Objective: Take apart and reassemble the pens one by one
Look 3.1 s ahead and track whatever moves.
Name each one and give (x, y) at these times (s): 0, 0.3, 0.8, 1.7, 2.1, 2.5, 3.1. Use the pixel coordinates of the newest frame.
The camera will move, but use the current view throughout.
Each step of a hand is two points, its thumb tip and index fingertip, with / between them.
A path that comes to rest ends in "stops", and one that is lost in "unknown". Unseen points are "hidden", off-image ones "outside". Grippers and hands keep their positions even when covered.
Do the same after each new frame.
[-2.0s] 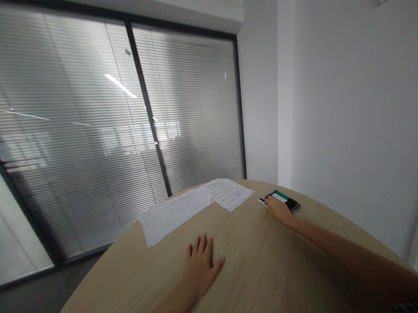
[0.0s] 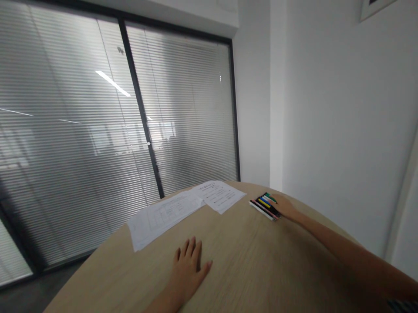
right hand: (268, 200)/(267, 197) (230, 216)/(227, 210) (223, 221)/(221, 215) stops

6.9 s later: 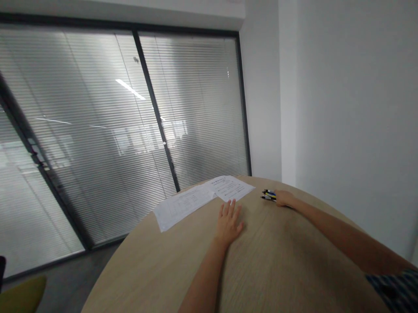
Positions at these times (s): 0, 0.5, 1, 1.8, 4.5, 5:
bunch of assorted pens: hidden (243, 208) (222, 210) (203, 221) (163, 234) (163, 234)
left hand: (243, 223)/(241, 207) (233, 215)/(226, 204) (226, 208)/(228, 207) (201, 210)/(203, 210) (171, 235)/(165, 230) (171, 236)/(165, 230)

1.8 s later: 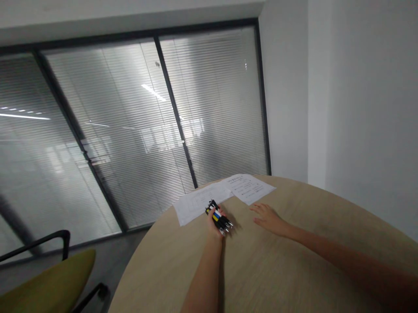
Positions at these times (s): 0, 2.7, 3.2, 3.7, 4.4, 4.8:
bunch of assorted pens: (219, 218) (182, 226) (183, 226) (187, 227) (185, 236) (187, 236)
left hand: (217, 206)/(220, 207) (189, 228)/(184, 222) (189, 228)/(184, 222) (193, 233)/(187, 223) (200, 232)/(195, 222) (192, 230)/(191, 222)

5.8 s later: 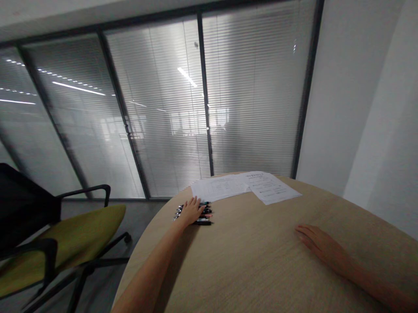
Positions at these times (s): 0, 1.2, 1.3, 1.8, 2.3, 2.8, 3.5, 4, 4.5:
left hand: (204, 208)/(204, 203) (205, 209)/(203, 201) (206, 210)/(203, 201) (208, 211)/(208, 204) (208, 208)/(204, 202) (215, 212)/(208, 202) (215, 220)/(210, 203) (206, 210)/(204, 202) (188, 203)/(191, 205)

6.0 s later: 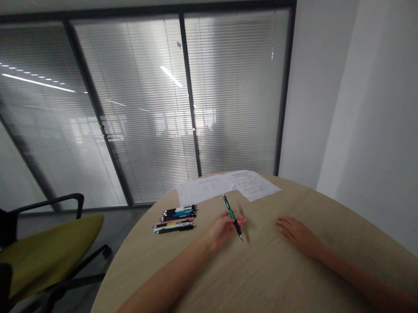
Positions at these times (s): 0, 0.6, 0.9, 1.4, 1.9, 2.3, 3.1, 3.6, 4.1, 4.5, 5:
green pen with black grip: (233, 217) (231, 228) (235, 227) (234, 229) (233, 230) (233, 229) (228, 223) (237, 223) (238, 222) (238, 220) (241, 215)
left hand: (235, 220)/(235, 212) (224, 202)/(228, 226) (225, 199)/(229, 224) (224, 202)/(226, 224) (222, 203)/(224, 224) (219, 202)/(224, 225) (215, 202)/(221, 220) (234, 210)/(235, 215) (233, 209)/(240, 209) stops
right hand: (280, 229)/(275, 225) (274, 222)/(271, 221) (272, 215)/(269, 216) (273, 217)/(270, 217) (274, 217)/(271, 217) (274, 217)/(271, 217) (275, 217)/(272, 216) (253, 239)/(256, 246) (252, 238)/(255, 246) (252, 238)/(255, 247) (259, 224)/(260, 231)

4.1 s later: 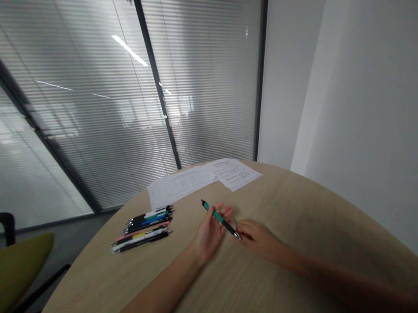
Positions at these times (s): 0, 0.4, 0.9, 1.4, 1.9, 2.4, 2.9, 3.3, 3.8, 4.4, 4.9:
green pen with black grip: (221, 219) (220, 218) (223, 212) (234, 210) (233, 210) (232, 212) (231, 212) (230, 214) (229, 212) (232, 209) (234, 212)
left hand: (213, 206)/(222, 206) (213, 205)/(222, 201) (217, 207)/(220, 202) (220, 217)/(219, 213) (218, 212)/(215, 216) (216, 212)/(212, 218) (215, 212)/(210, 219) (213, 214)/(209, 220) (211, 211)/(206, 217) (215, 211)/(211, 216) (218, 213)/(214, 217)
right hand: (236, 235)/(240, 243) (237, 236)/(240, 244) (243, 218)/(244, 226) (255, 202)/(256, 215) (252, 205)/(253, 216) (251, 207)/(253, 218) (251, 208)/(253, 219) (252, 210)/(253, 220) (249, 214)/(250, 217) (251, 205)/(254, 218) (252, 205)/(255, 217)

